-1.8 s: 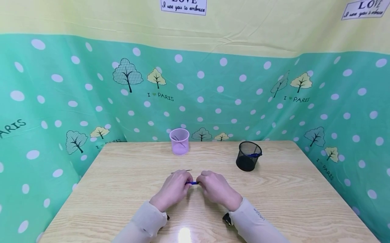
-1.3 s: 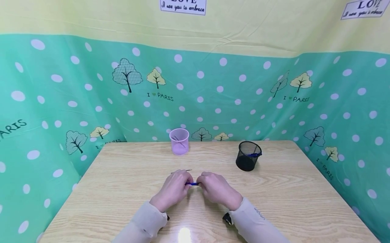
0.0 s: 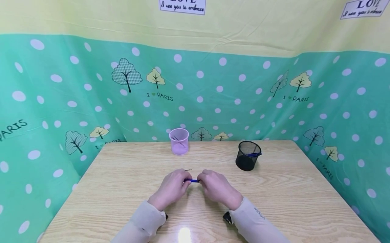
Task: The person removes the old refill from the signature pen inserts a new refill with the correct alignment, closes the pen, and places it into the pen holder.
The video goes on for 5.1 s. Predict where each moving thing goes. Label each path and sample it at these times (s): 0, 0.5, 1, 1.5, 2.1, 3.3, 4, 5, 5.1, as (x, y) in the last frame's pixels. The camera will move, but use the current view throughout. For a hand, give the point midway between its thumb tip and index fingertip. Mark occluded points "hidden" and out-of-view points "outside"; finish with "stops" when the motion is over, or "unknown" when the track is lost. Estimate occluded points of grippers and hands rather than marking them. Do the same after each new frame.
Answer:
blue and black pen: (194, 181) (194, 181) (193, 180) (191, 177) (190, 173) (190, 172) stops
left hand: (188, 183) (188, 183) (188, 182) (186, 178) (186, 172) (185, 170) stops
right hand: (197, 183) (197, 183) (197, 182) (196, 182) (196, 180) (195, 180) (206, 173) (230, 165) (231, 164)

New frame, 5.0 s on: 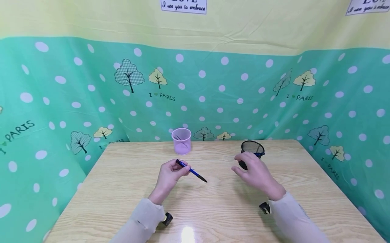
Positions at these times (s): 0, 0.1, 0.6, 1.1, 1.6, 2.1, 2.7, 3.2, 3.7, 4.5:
right hand: (232, 165) (233, 164) (240, 163) (248, 158) (256, 153) (264, 149) (263, 151) (257, 155) (255, 154) (253, 154)

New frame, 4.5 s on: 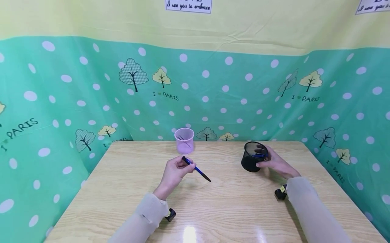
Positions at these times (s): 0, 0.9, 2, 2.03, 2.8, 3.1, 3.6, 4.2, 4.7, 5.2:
blue and black pen: (197, 169) (198, 169) (203, 162) (204, 162) (212, 154) (216, 152) (222, 149) (227, 145) (235, 143) (242, 145)
left hand: (191, 166) (192, 166) (198, 159) (199, 158) (208, 151) (213, 150) (220, 148) (226, 143) (235, 143) (242, 144)

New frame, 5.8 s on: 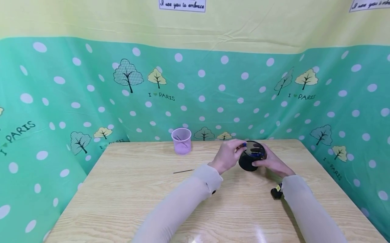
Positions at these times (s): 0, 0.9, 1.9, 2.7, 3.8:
blue and black pen: (246, 149) (250, 153) (252, 154) stops
left hand: (246, 147) (247, 151) (251, 153) (250, 155) (240, 155)

